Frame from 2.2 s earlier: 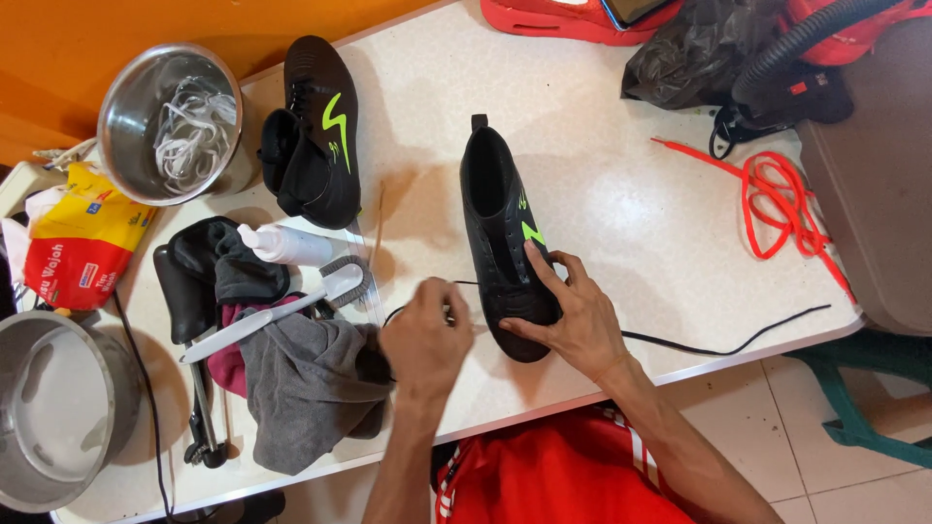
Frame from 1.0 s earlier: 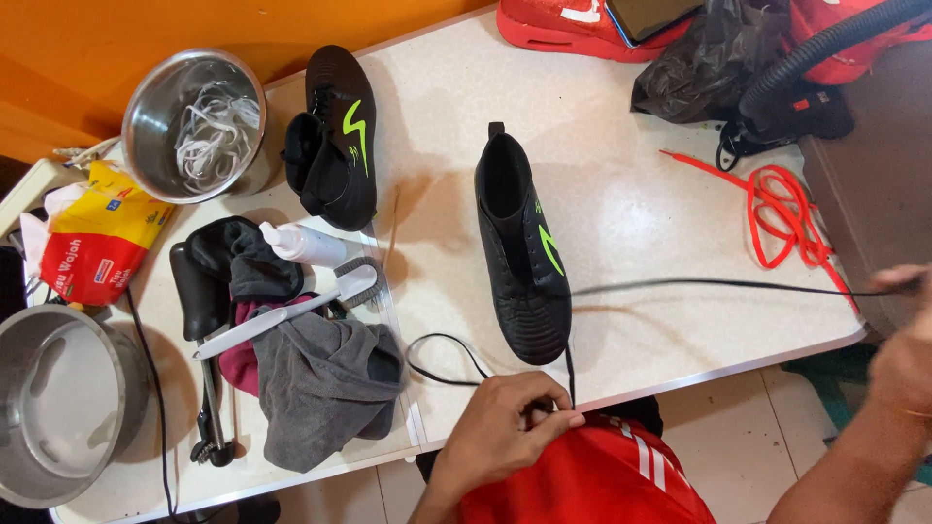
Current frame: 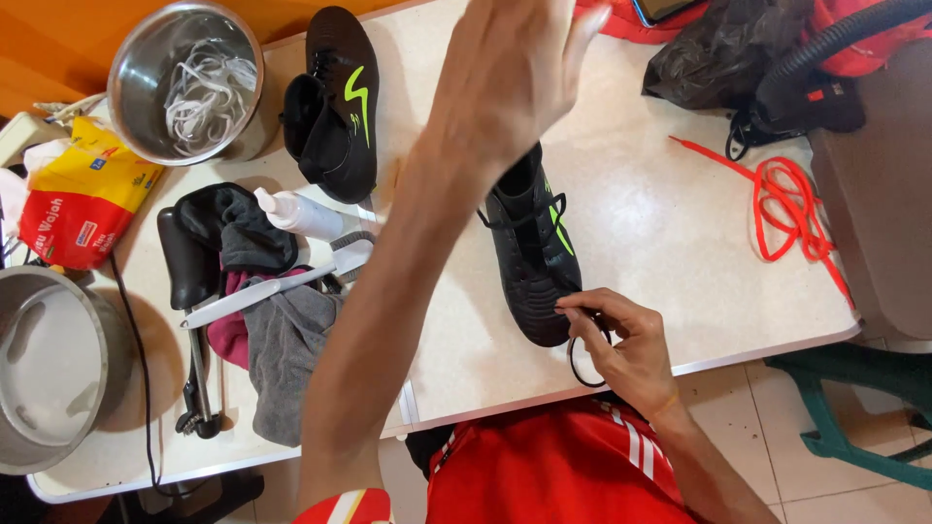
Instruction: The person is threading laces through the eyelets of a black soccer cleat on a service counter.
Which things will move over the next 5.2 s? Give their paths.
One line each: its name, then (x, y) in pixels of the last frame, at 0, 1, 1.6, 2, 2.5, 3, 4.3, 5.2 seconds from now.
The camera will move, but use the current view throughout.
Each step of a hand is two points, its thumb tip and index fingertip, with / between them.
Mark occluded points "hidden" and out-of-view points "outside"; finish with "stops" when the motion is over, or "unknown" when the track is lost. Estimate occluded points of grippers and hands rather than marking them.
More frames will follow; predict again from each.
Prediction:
black soccer cleat with green logo: (530, 240) (520, 224) (519, 225) (513, 224) (511, 223) (497, 231) (483, 207) (465, 224)
black shoelace: (575, 342) (472, 189) (470, 186) (472, 220) (471, 220) (449, 229) (475, 300) (478, 293)
left hand: (602, 4)/outside (512, 292)/(501, 272) (510, 290)/(514, 292) (511, 291)/(513, 295) (517, 281)/(516, 286) (509, 295)/(512, 290) (455, 288)/(409, 262) (456, 296)/(416, 272)
right hand: (569, 312)/(559, 305) (538, 265)/(533, 263) (532, 269)/(531, 272) (524, 271)/(520, 276) (526, 271)/(515, 273) (516, 280)/(510, 281) (480, 253)/(476, 257) unknown

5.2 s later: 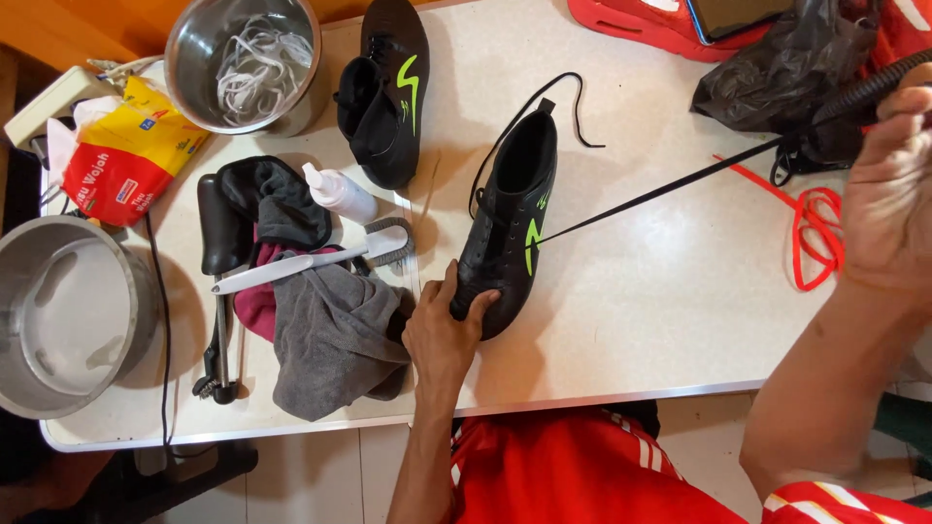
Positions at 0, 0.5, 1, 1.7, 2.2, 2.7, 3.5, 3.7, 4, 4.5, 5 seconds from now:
black soccer cleat with green logo: (510, 221) (546, 222) (525, 226) (537, 233) (558, 232) (549, 229) (574, 254) (559, 289) (555, 184) (571, 230) (585, 225)
black shoelace: (529, 288) (541, 281) (466, 244) (482, 204) (487, 206) (485, 210) (552, 252) (501, 346) (507, 206) (488, 213) (521, 261)
left hand: (493, 291)/(453, 264) (540, 272)/(548, 291) (407, 193)/(469, 226) (508, 289)/(511, 287) (531, 293)/(521, 309) (533, 267)/(510, 280) (551, 174)/(559, 219) (593, 174)/(600, 215) (600, 189)/(614, 222) (381, 44)/(406, 94) (513, 196)/(528, 226)

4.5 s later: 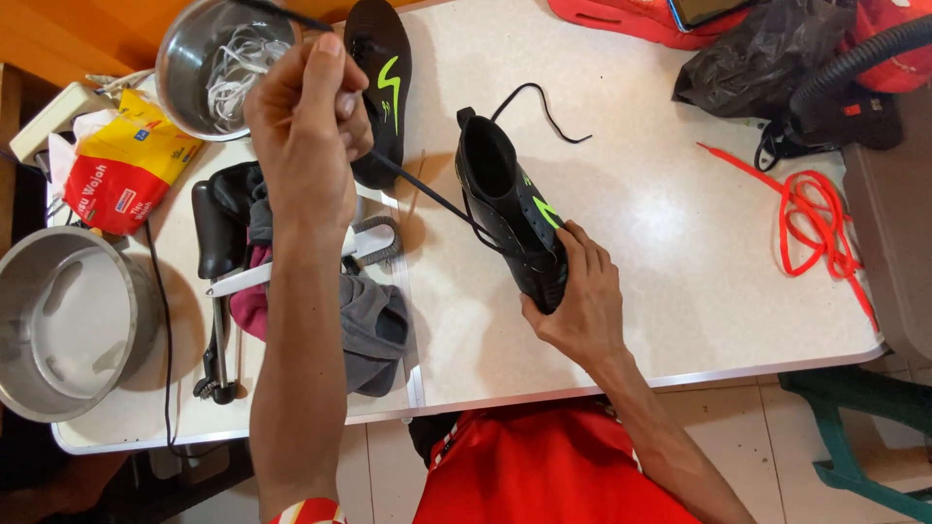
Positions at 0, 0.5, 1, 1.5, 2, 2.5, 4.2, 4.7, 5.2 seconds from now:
black soccer cleat with green logo: (517, 215) (530, 211) (525, 226) (525, 226) (540, 243) (554, 238) (530, 256) stops
black shoelace: (444, 204) (486, 251) (555, 264) (481, 218) (484, 263) (451, 259) hidden hidden (471, 309)
left hand: (323, 45)/(354, 92) (474, 187)/(492, 217) (495, 204)/(508, 230) (543, 254)/(546, 277) (483, 224)/(493, 250) (156, 119)/(181, 160) unknown
right hand: (526, 297)/(561, 233) (570, 308)/(592, 272) (597, 301)/(611, 288) (586, 351)/(606, 323) (536, 346)/(588, 279) (561, 326)/(622, 268) unknown

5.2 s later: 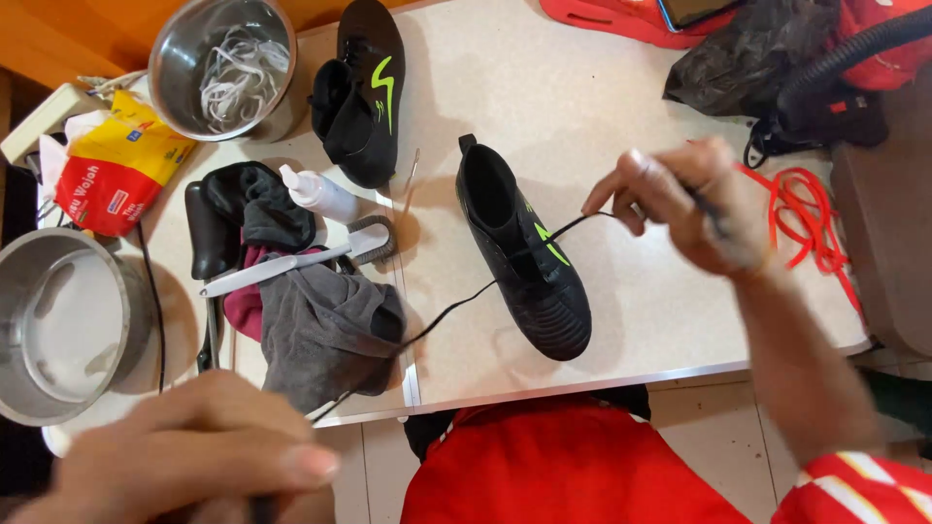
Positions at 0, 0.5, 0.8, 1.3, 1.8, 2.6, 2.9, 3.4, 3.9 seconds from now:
black soccer cleat with green logo: (524, 250) (525, 247) (521, 244) (516, 237) (511, 230) (509, 230) (508, 230) (515, 228) (518, 231)
black shoelace: (466, 301) (577, 231) (595, 231) (601, 232) (602, 234) (603, 232) (603, 232) (599, 230) (595, 227)
left hand: (298, 475)/(361, 435) (534, 296)/(532, 295) (536, 283)/(532, 287) (516, 285)/(532, 270) (552, 278)/(554, 291) (567, 281)/(571, 290) (565, 266)/(562, 277) (535, 283)/(537, 277) (539, 277)/(544, 278)
right hand: (627, 158)/(608, 205) (563, 281)/(567, 265) (545, 286)/(564, 266) (549, 282)/(568, 265) (553, 285)/(570, 269) (565, 285)/(582, 298) (544, 285)/(590, 277) (552, 277)/(561, 266) (555, 273)/(555, 267)

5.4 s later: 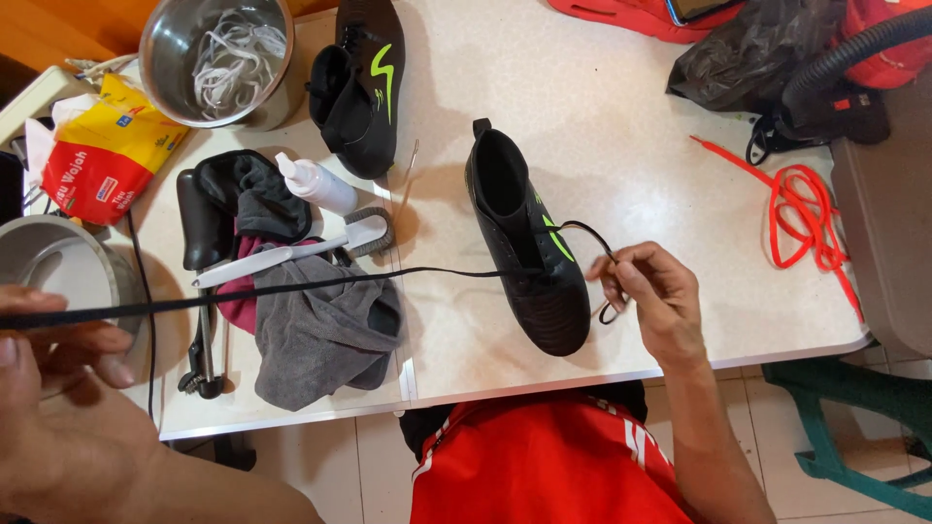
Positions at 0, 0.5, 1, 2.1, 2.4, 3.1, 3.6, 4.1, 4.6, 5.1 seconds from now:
black soccer cleat with green logo: (527, 240) (526, 221) (540, 197) (541, 198) (534, 195) (539, 196) (539, 198) (544, 190) (574, 154) (557, 158)
black shoelace: (415, 271) (402, 286) (395, 283) (460, 291) (490, 338) (499, 340) (496, 341) (505, 333) (523, 260) (471, 293)
right hand: (619, 269)/(614, 273) (538, 236)/(534, 235) (535, 208)/(535, 210) (572, 268)/(562, 258) (523, 231)/(522, 231) (522, 239)/(516, 237) (521, 239)/(518, 238) (549, 205)/(551, 208) (599, 156)/(596, 156) (564, 168)/(564, 165)

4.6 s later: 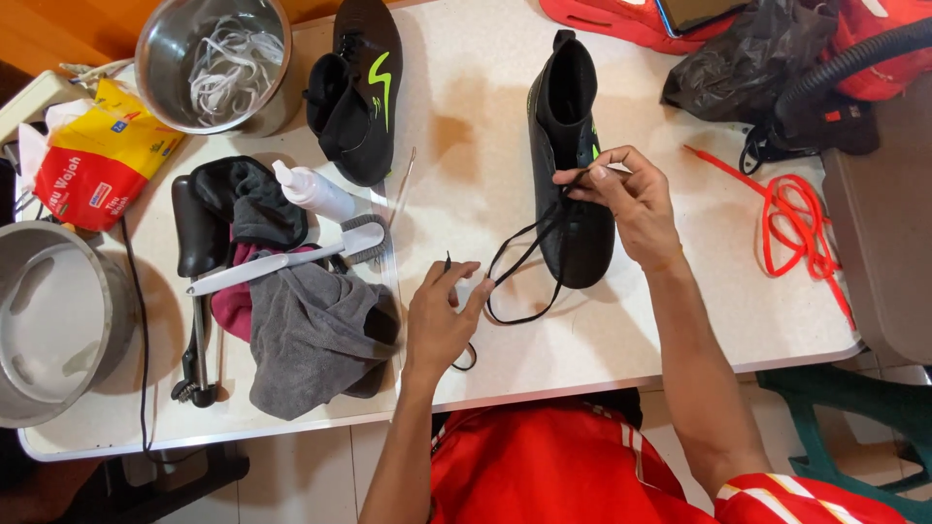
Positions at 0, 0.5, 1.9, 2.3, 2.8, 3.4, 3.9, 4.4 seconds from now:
black soccer cleat with green logo: (568, 163) (551, 167) (477, 225) (502, 235) stops
black shoelace: (517, 269) (466, 302) hidden (618, 232) (616, 239) (613, 248) (618, 255) (622, 258)
left hand: (483, 279)/(475, 267) (592, 244)/(520, 184) (481, 285)/(441, 275) (501, 296)/(473, 295) (479, 279)/(479, 282) (481, 286)/(482, 286) (475, 294)/(477, 300) (478, 287)/(476, 289)
right hand: (592, 165)/(589, 166) (558, 177)/(557, 175) unknown

